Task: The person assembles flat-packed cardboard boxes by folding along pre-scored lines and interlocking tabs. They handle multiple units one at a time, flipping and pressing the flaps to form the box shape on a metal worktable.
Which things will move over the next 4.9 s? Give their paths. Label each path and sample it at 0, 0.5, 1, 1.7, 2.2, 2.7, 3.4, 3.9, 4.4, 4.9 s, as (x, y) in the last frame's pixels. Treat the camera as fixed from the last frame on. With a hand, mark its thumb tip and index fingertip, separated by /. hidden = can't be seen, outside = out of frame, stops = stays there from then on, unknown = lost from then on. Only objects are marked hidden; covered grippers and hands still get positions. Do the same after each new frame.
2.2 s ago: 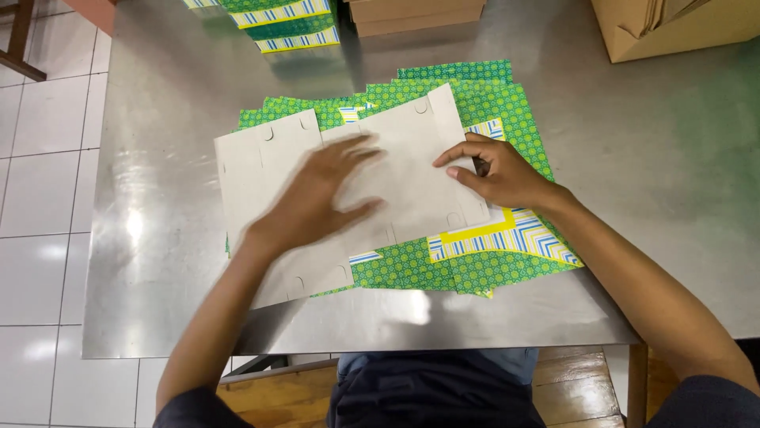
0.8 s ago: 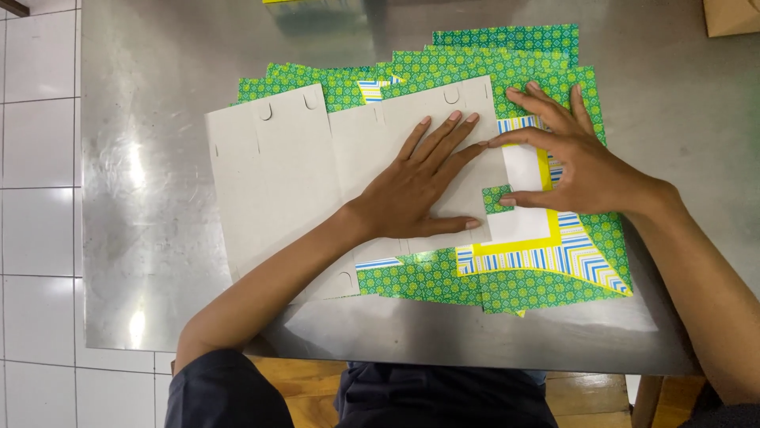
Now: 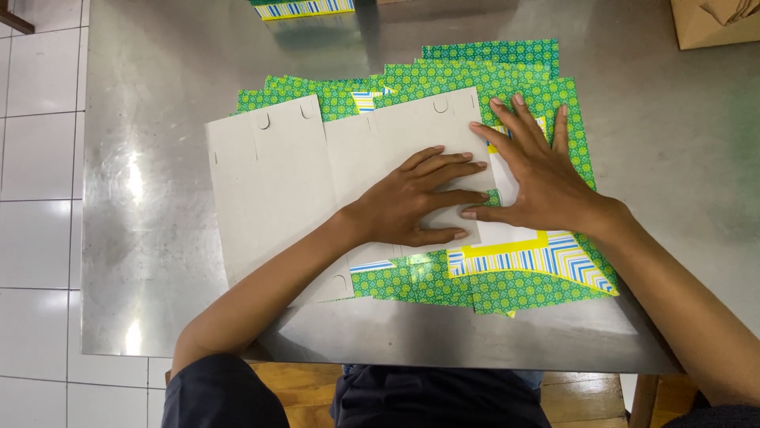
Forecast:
left hand: (464, 235)/(483, 200) (464, 235)/(486, 201) (464, 235)/(484, 199) (463, 236)/(485, 200) (463, 235)/(483, 199) (463, 236)/(483, 200) (434, 149)/(425, 113) (420, 131)/(387, 74) (420, 132)/(381, 67) (395, 114)/(378, 63)
right hand: (466, 218)/(470, 125) (498, 211)/(471, 139) (471, 218)/(466, 134) (494, 213)/(468, 146) (477, 211)/(463, 143) (474, 210)/(462, 138) (487, 214)/(464, 144) (488, 215)/(465, 144) (484, 222)/(459, 150) (481, 229)/(478, 225)

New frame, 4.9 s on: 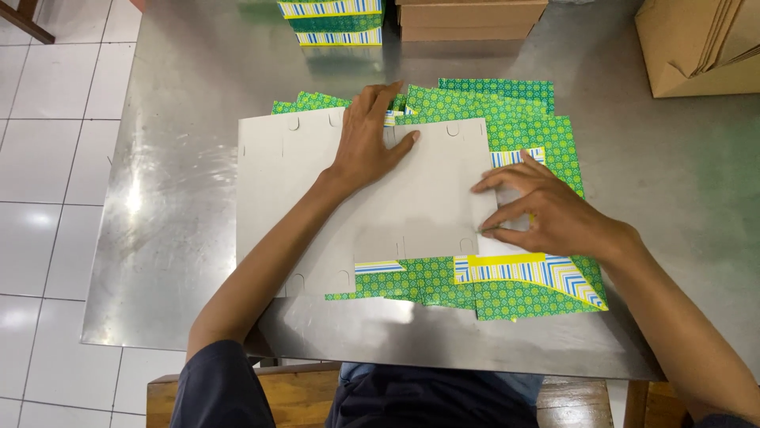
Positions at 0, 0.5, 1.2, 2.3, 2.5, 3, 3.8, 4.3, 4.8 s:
left hand: (414, 134)/(404, 88) (453, 174)/(448, 132) (473, 186)/(474, 136) (474, 196)/(477, 178) (472, 195)/(475, 179) stops
right hand: (488, 239)/(485, 235) (491, 258)/(475, 257) (478, 255)/(484, 260) (474, 170)/(476, 93) (486, 171)/(477, 97) (483, 169)/(477, 101) (488, 169)/(477, 102) (464, 164)/(477, 100) (480, 166)/(480, 105)

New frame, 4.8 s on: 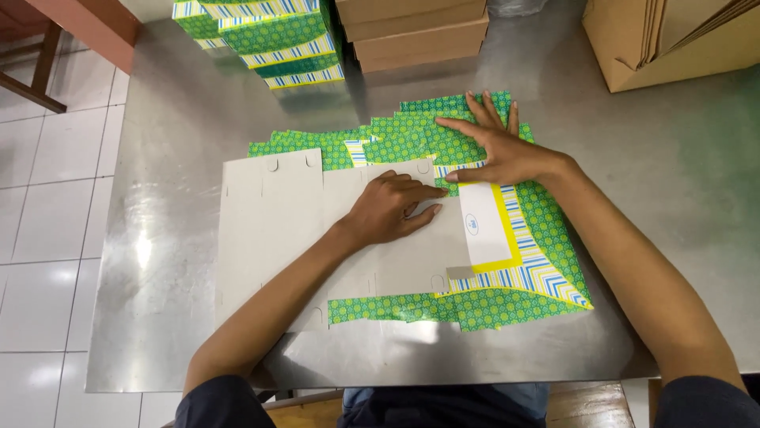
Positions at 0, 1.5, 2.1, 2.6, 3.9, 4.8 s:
flat cardboard box blank, grey inside with green patterned outside: (334, 232) (336, 232) (338, 233) (367, 205) (353, 206) (355, 202)
left hand: (436, 204)/(443, 194) (440, 210)/(445, 183) (447, 175)/(452, 164) (438, 99)/(449, 95) (453, 197)/(448, 148) (457, 199)/(447, 147)
right hand: (445, 178)/(439, 120) (451, 174)/(458, 130) (475, 275)/(456, 268) (498, 215)/(484, 209) (463, 206)/(464, 182) (452, 212)/(454, 170)

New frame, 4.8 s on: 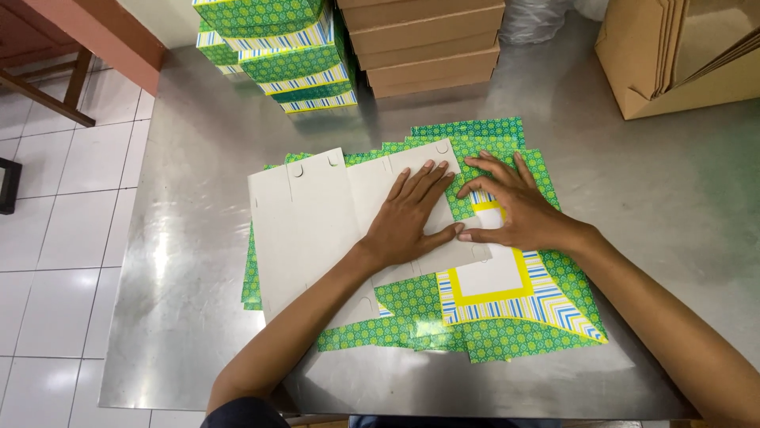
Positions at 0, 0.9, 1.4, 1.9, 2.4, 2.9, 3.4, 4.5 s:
flat cardboard box blank, grey inside with green patterned outside: (362, 229) (361, 234) (358, 242) (358, 241) (360, 241) (358, 240) (360, 241) (356, 246)
left hand: (463, 229)/(454, 176) (463, 227)/(453, 174) (461, 258)/(458, 204) (460, 258)/(458, 204) (460, 258)/(456, 205) (461, 257)/(457, 203) (463, 259)/(457, 204) (469, 266)/(465, 251)
right hand: (459, 241)/(461, 199) (461, 238)/(456, 201) (472, 190)/(479, 146) (447, 181)/(473, 137) (462, 186)/(477, 136) (442, 188)/(474, 135) (458, 186)/(476, 137) (469, 200)/(468, 194)

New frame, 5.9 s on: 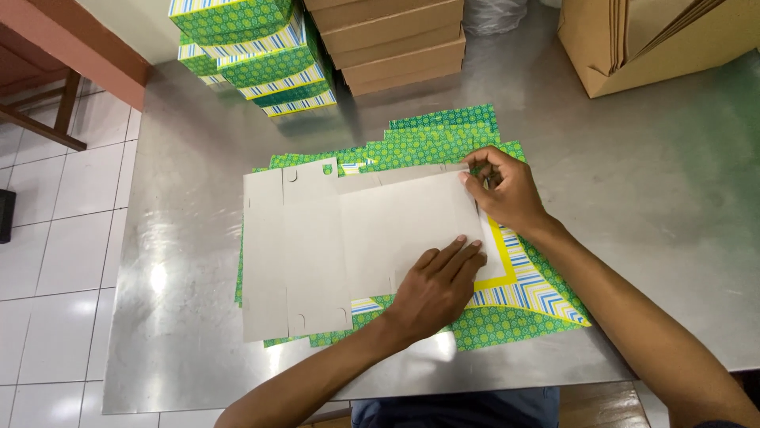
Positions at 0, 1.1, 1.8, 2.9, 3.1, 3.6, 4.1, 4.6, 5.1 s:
flat cardboard box blank, grey inside with green patterned outside: (356, 244) (348, 238) (375, 215) stops
left hand: (475, 275)/(484, 263) (461, 266)/(456, 258) (456, 277)/(460, 245) (416, 228)/(403, 190) stops
right hand: (467, 179)/(464, 165) (455, 197)/(447, 167) (480, 162)/(472, 155) (487, 224)/(482, 158) (492, 235)/(479, 155) (450, 234)/(477, 148) (422, 238)/(452, 158) (476, 230)/(501, 141) (446, 230)/(471, 145)

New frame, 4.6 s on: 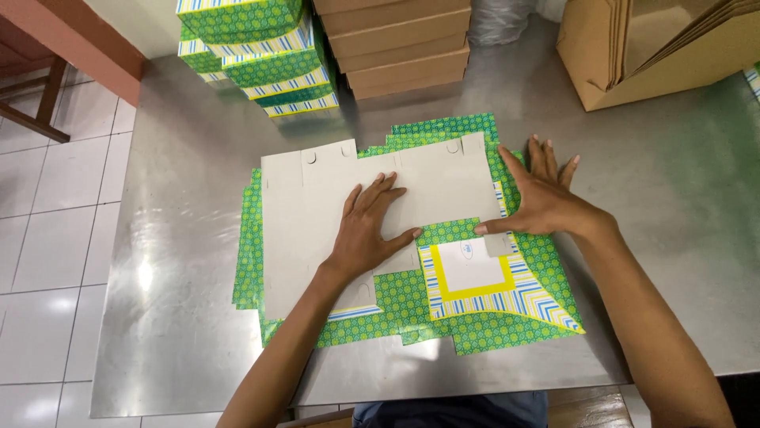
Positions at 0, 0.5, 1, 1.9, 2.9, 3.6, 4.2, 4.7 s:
left hand: (419, 232)/(406, 191) (420, 231)/(406, 190) (419, 232)/(406, 190) (420, 232)/(406, 190) (420, 233)/(406, 192) (419, 233)/(405, 192) (421, 196)/(419, 148) (423, 194)/(428, 154)
right hand: (475, 235)/(501, 149) (446, 236)/(472, 152) (449, 237)/(468, 162) (438, 238)/(455, 165) (468, 233)/(471, 169) (434, 243)/(438, 182) (456, 241)/(453, 186) (467, 225)/(467, 168)

